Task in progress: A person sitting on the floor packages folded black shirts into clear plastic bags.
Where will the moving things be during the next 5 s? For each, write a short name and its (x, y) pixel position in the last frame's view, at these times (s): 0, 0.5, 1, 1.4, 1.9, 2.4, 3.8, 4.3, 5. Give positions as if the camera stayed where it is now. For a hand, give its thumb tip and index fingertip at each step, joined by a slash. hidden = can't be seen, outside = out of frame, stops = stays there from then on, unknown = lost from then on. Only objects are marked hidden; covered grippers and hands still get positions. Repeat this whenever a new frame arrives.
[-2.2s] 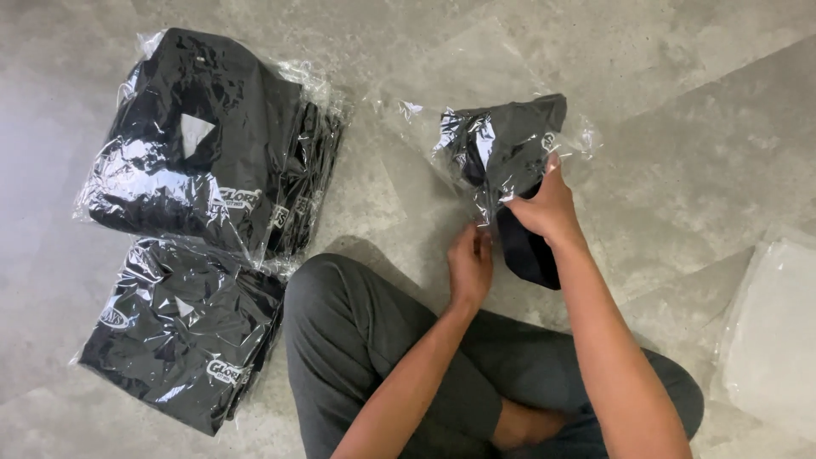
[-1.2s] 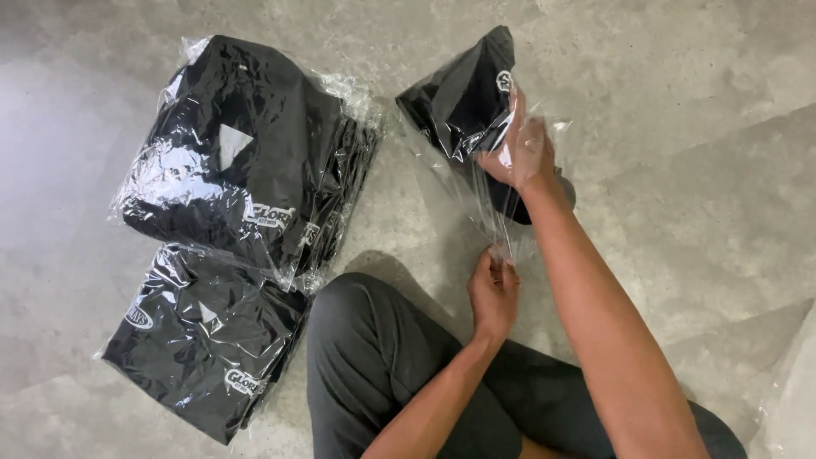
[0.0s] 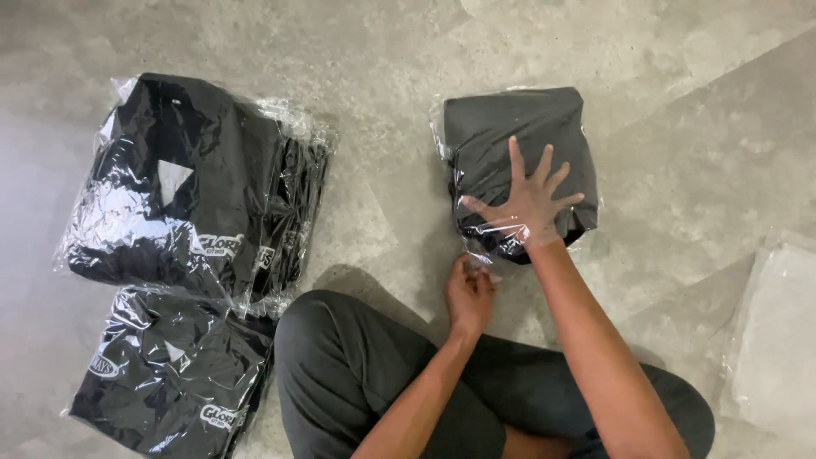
folded black shirt: (519, 168) (509, 159) (512, 152) (508, 156) (504, 152) (506, 154) (507, 163) stops
left hand: (482, 273)/(474, 255) (481, 275)/(479, 259) (476, 274)/(474, 260) (476, 273)/(477, 266) (472, 269)/(467, 255) (463, 268)/(445, 250) (475, 266)/(471, 238) (425, 274)/(439, 265) (421, 270)/(432, 265)
right hand: (465, 203)/(514, 137) (456, 204)/(496, 133) (458, 191)/(505, 124) (484, 227)/(515, 153) (492, 227)/(526, 170) (575, 246)/(609, 230) (623, 257)/(611, 235) (605, 262)/(597, 256) (588, 270)/(591, 271)

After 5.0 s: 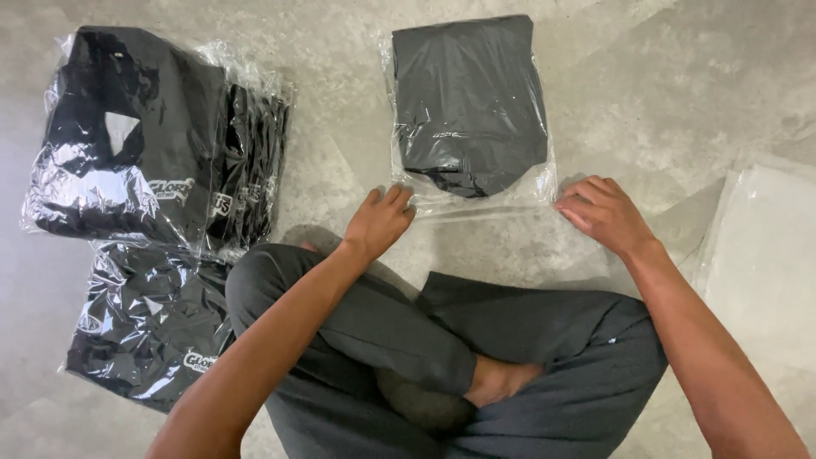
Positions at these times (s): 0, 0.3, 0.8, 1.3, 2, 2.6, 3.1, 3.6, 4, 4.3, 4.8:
left hand: (394, 221)/(404, 215) (392, 220)/(402, 213) (390, 222)/(402, 213) (390, 221)/(401, 212) (392, 220)/(401, 204) (397, 183)/(394, 182) (395, 182)/(368, 170) (453, 163)/(450, 121) (485, 176)/(489, 129) stops
right hand: (558, 208)/(561, 209) (563, 212)/(562, 215) (568, 220)/(568, 201) (557, 222)/(558, 223) (550, 220)/(558, 222) (555, 190)/(557, 192) (539, 189)/(555, 187) (504, 183)/(514, 143) (478, 186)/(483, 129) (478, 183)/(484, 123) (480, 182)/(485, 122)

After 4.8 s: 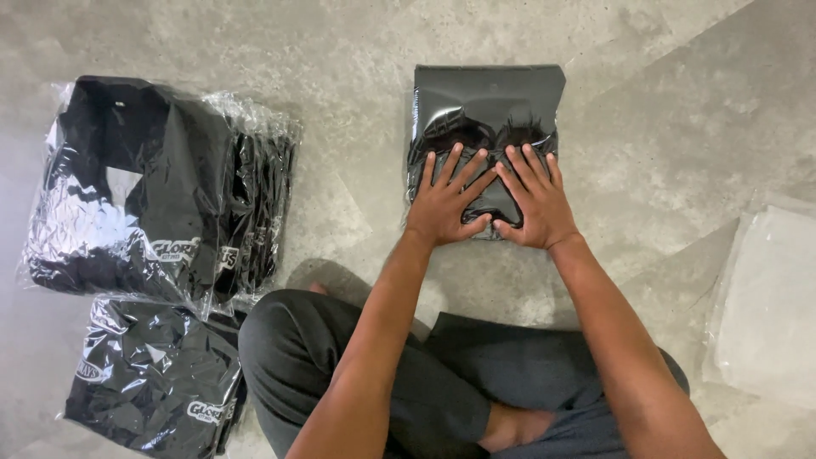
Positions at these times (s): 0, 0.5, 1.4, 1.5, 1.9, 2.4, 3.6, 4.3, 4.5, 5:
folded black shirt: (485, 150) (485, 151) (505, 188) (504, 175) (498, 200) (508, 216) stops
clear plastic bag: (485, 150) (486, 151) (505, 190) (503, 177) (497, 202) (508, 218) stops
left hand: (493, 215)/(500, 169) (491, 217)/(495, 165) (462, 206)/(428, 162) (475, 201)/(431, 161) (450, 187)/(435, 152) (440, 225)/(431, 208) (495, 216)/(510, 180) stops
right hand: (490, 223)/(495, 163) (490, 221)/(498, 163) (534, 185)/(550, 166) (538, 182)/(547, 175) (557, 235)/(547, 227) (566, 234)/(586, 209) (503, 228)/(525, 185) (502, 226)/(523, 183) stops

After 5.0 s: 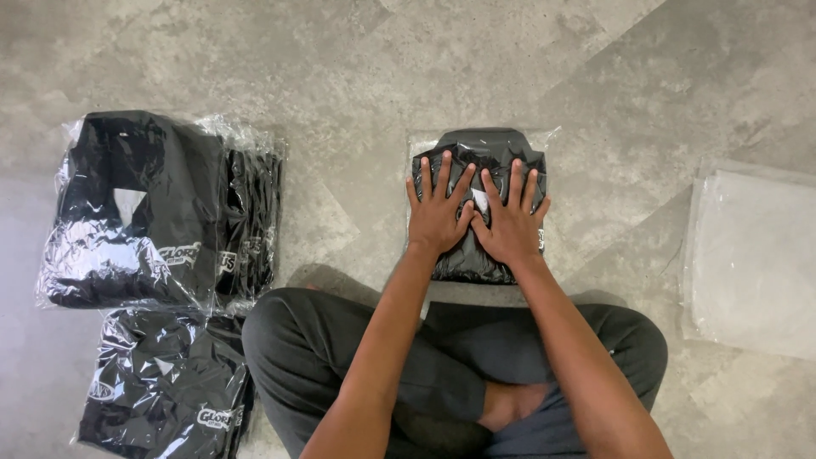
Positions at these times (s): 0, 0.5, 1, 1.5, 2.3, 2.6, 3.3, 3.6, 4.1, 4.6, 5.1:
folded black shirt: (478, 207) (479, 207) (478, 207) (474, 211) (462, 282) (387, 357) (164, 398) (163, 388) (136, 407) (147, 396) (154, 378)
clear plastic bag: (478, 207) (479, 207) (478, 207) (474, 211) (462, 282) (387, 357) (164, 398) (163, 388) (136, 407) (147, 396) (154, 378)
left hand: (470, 202)/(474, 166) (470, 201)/(473, 166) (470, 201)/(472, 166) (466, 206)/(464, 166) (415, 253)/(404, 252) (325, 356)/(317, 354) (99, 412)/(88, 403) (108, 384)/(97, 377) (136, 376)/(94, 353) (151, 363)/(110, 341) (145, 368)/(99, 338)
right hand: (475, 210)/(485, 169) (473, 212)/(482, 171) (473, 213)/(482, 172) (477, 209)/(490, 172) (497, 277)/(504, 276) (437, 342)/(444, 334) (216, 398)/(240, 386) (194, 396)/(227, 359) (165, 399)/(129, 368) (170, 389)/(143, 352) (210, 375)/(190, 349)

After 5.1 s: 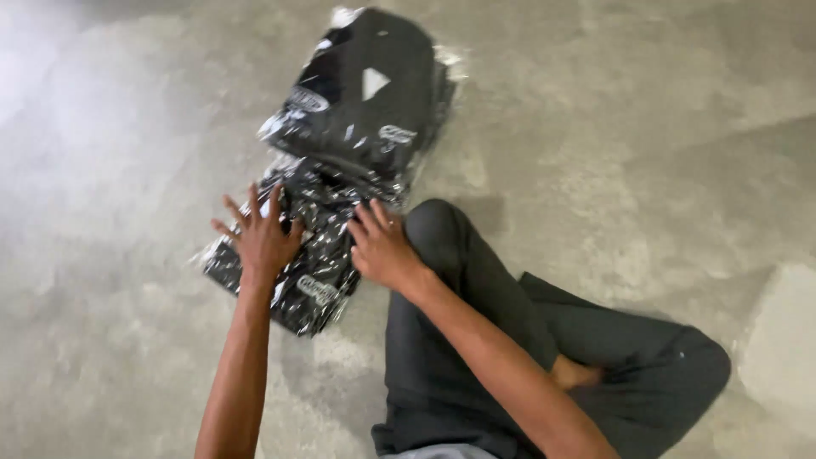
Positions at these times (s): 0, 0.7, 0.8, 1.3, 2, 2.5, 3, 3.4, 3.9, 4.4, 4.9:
folded black shirt with white tag string: hidden outside outside outside outside outside outside (611, 295) (581, 213) (589, 213) (588, 213)
left hand: (300, 224)/(279, 185) (720, 447)/(750, 440) outside outside outside outside (751, 429)/(743, 403) (609, 239)/(610, 220) (529, 221)/(512, 194) (530, 217)/(517, 193) (520, 209)/(517, 178)
right hand: (354, 250)/(349, 222) (691, 432)/(709, 417) outside outside outside outside outside (651, 313)/(654, 302) (616, 250)/(629, 249) (617, 249)/(631, 247) (639, 269)/(645, 269)

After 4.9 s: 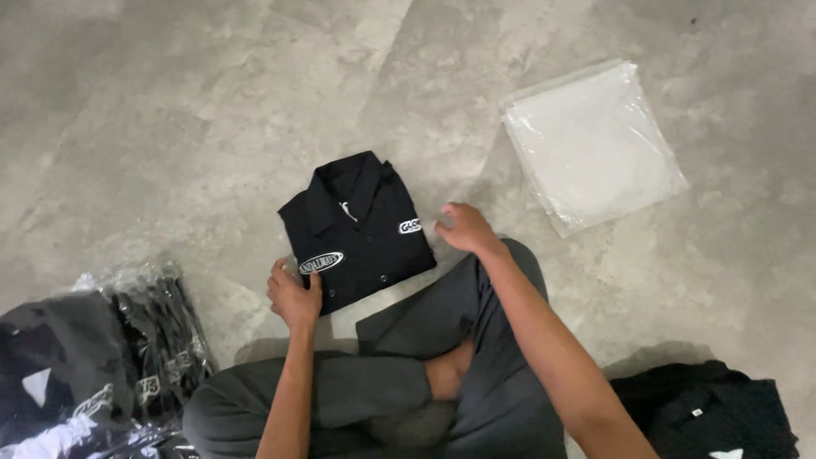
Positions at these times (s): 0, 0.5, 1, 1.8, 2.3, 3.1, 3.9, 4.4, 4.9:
folded black shirt with white tag string: (357, 235) (357, 235) (357, 235) (357, 235) (357, 235) (357, 235) (356, 228) (385, 217) (369, 226)
clear plastic bag: (594, 147) (600, 144) (605, 141) (454, 160) (327, 230) (326, 235) (304, 249) (279, 248) (278, 254)
left hand: (315, 276)/(283, 262) (541, 216)/(548, 202) (539, 224)/(552, 201) (429, 211)/(420, 194) (288, 255)/(279, 244) (282, 260)/(276, 251) (350, 258)/(331, 232) (321, 261)/(302, 237) (352, 259)/(338, 230)
right hand: (432, 222)/(442, 210) (561, 217)/(565, 209) (616, 191)/(616, 192) (420, 169)/(416, 172) (397, 232)/(403, 211) (402, 250)/(408, 238) (395, 238)/(419, 213) (439, 213)/(446, 205) (376, 263)/(368, 252)

